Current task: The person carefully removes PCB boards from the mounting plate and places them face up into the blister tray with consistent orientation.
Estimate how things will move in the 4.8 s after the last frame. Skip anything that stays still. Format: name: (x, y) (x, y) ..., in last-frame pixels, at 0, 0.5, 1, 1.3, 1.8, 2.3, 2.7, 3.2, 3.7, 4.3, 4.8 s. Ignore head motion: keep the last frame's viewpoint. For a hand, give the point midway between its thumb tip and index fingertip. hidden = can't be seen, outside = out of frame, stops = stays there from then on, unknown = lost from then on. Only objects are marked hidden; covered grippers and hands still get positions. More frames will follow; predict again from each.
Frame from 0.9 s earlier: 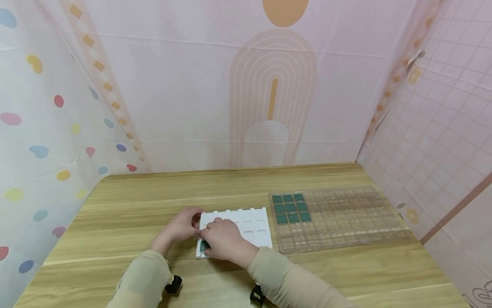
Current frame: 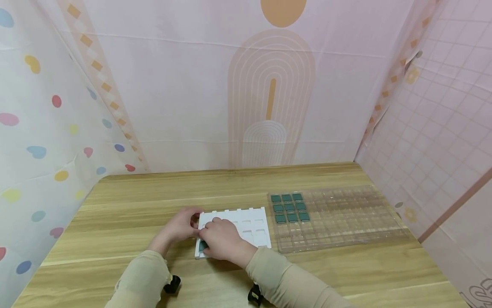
small green PCB board: (204, 246) (204, 246) (204, 246) (204, 246) (204, 246) (203, 244) (205, 242) (211, 232) (241, 222) (273, 214) (281, 221)
right hand: (196, 245) (195, 243) (197, 244) (197, 244) (198, 244) (197, 244) (196, 240) (201, 233) (230, 223) (261, 215) (269, 221)

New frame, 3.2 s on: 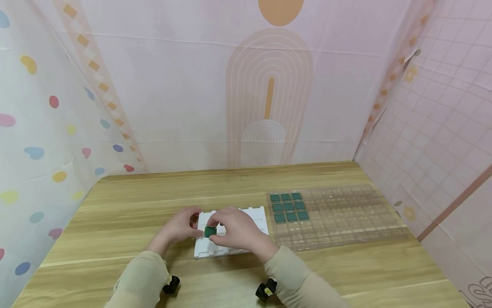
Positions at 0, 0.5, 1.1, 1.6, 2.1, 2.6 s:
small green PCB board: (210, 232) (240, 222) (272, 214) (280, 220) (282, 227) hidden
right hand: (200, 233) (229, 223) (260, 214) (268, 220) (270, 226) unknown

